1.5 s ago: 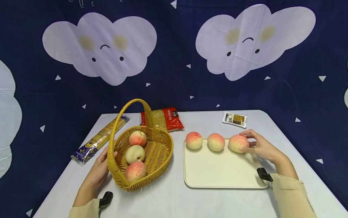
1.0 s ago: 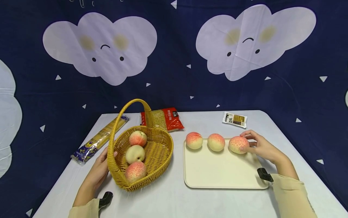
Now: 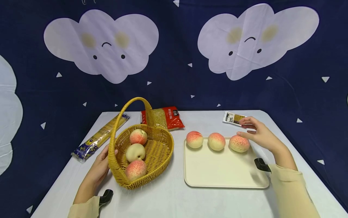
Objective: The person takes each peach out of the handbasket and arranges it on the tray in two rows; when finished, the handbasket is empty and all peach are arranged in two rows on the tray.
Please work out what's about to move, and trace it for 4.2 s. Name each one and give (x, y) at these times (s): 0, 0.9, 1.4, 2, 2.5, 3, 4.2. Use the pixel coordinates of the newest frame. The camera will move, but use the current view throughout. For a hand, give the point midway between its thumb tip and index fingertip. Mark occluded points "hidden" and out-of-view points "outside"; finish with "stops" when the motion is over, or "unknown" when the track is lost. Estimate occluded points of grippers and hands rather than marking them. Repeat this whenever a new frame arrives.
right hand: (240, 128) (183, 122) (157, 128) (139, 135) (133, 141) (132, 144) (133, 149)

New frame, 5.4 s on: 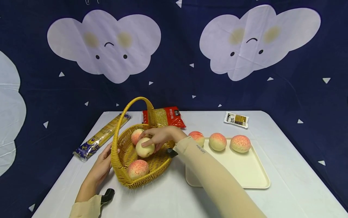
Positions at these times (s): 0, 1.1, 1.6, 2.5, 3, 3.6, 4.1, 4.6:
pink and cream peach: (145, 147) (155, 140) (164, 138) (183, 143) (192, 150) (195, 159) (196, 162) (197, 163)
right hand: (141, 144) (152, 137) (162, 135) (182, 141) (191, 150) (195, 158) (196, 162) (199, 161)

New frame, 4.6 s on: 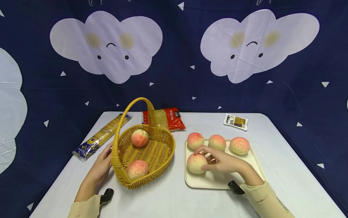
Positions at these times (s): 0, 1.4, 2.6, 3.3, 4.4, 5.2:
right hand: (198, 162) (197, 166) (197, 166) (196, 157) (139, 158) (132, 172)

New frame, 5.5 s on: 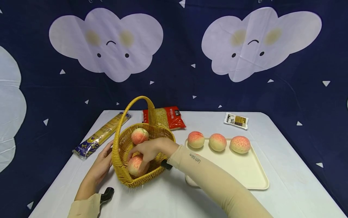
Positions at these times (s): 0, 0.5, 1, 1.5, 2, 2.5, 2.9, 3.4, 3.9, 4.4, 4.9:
pink and cream peach: (138, 166) (142, 156) (144, 151) (150, 145) (164, 136) (176, 135) (185, 137) (197, 139) (208, 143) (216, 148) (221, 153)
right hand: (135, 167) (138, 158) (140, 151) (148, 142) (163, 133) (174, 133) (184, 135) (197, 137) (207, 142) (215, 147) (221, 151)

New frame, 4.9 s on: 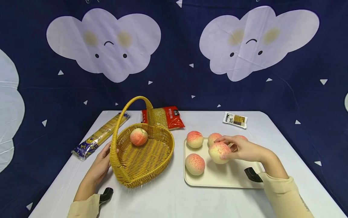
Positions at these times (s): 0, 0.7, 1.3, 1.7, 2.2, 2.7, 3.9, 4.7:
pink and cream peach: (220, 153) (222, 160) (221, 163) (218, 164) (219, 165) stops
right hand: (220, 151) (220, 159) (218, 162) (216, 162) (216, 164) (218, 163) (181, 132) (147, 129)

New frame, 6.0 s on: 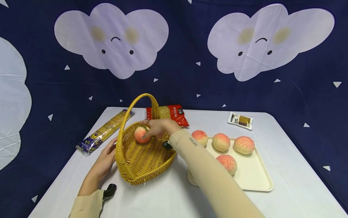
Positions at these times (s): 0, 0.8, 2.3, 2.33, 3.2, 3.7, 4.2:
pink and cream peach: (142, 135) (144, 137) (144, 138) (144, 138) (146, 141) (146, 140) (149, 134)
right hand: (140, 131) (141, 136) (142, 135) (142, 136) (145, 140) (146, 141) (148, 135)

